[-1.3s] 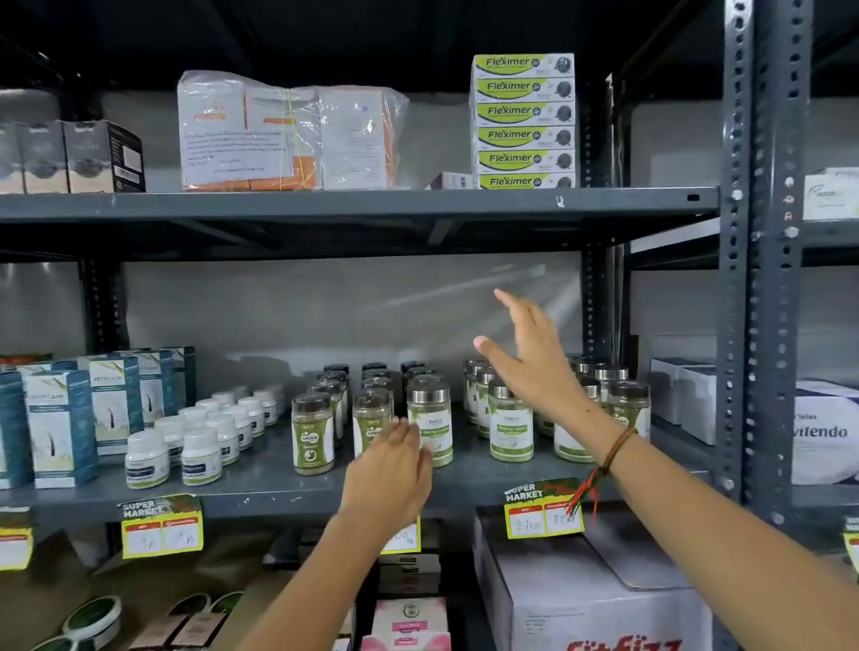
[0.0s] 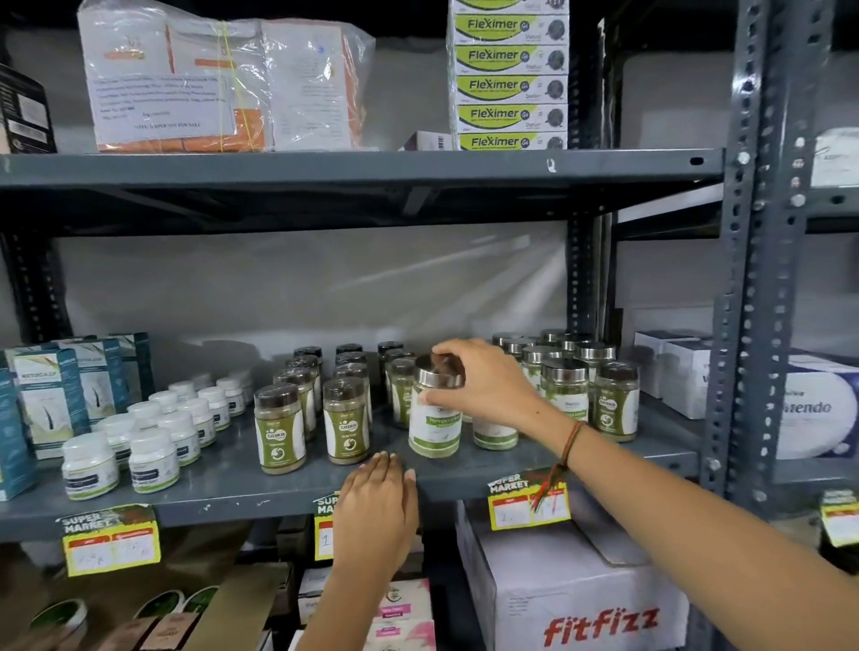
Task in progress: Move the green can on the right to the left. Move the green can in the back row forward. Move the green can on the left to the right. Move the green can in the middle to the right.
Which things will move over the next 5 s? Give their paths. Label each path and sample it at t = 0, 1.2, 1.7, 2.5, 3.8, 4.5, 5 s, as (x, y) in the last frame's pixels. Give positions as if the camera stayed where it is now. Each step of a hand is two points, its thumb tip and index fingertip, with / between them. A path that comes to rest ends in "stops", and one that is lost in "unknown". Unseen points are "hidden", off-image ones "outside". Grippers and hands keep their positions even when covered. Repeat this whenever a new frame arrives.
silver-lidded jar with white and green label: (436, 408) (666, 408) stops
dark-lidded jar with olive green label: (616, 400) (616, 400) (616, 400) (609, 383) (410, 413) stops
right hand: (420, 396)/(433, 349) (631, 388)/(670, 374) (616, 373)/(648, 345) (587, 384)/(594, 344) (399, 416)/(391, 374) (491, 364)/(492, 314) (636, 381)/(656, 363)

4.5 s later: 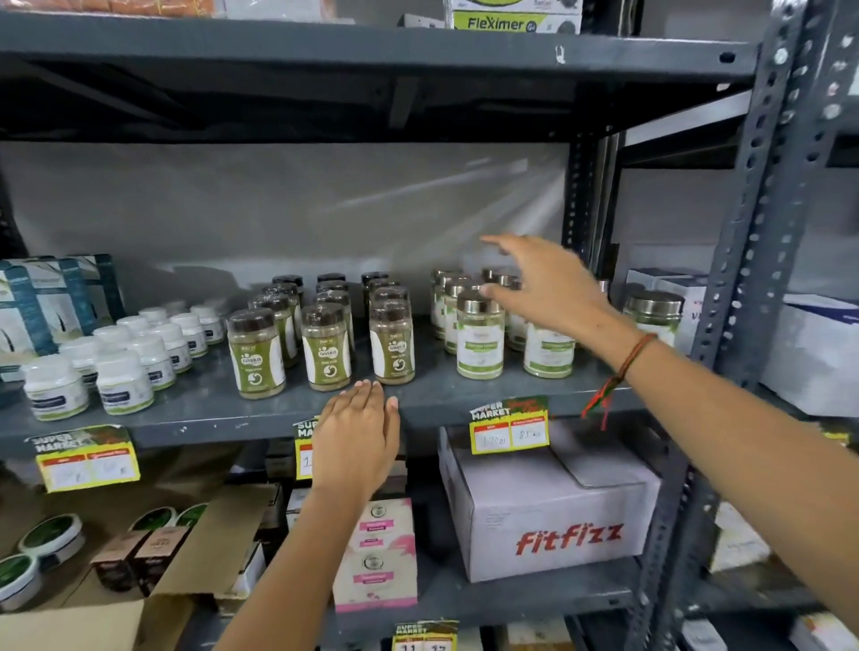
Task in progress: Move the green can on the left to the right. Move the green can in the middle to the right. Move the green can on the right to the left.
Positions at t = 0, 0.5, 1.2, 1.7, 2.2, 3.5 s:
silver-lidded jar with white and green label: (652, 326) (649, 341) (624, 329) (621, 337) stops
right hand: (479, 290)/(483, 236) (628, 312)/(651, 295) (609, 319)/(609, 288) (547, 311)/(548, 277) (540, 320)/(546, 288) (371, 326)/(380, 301)

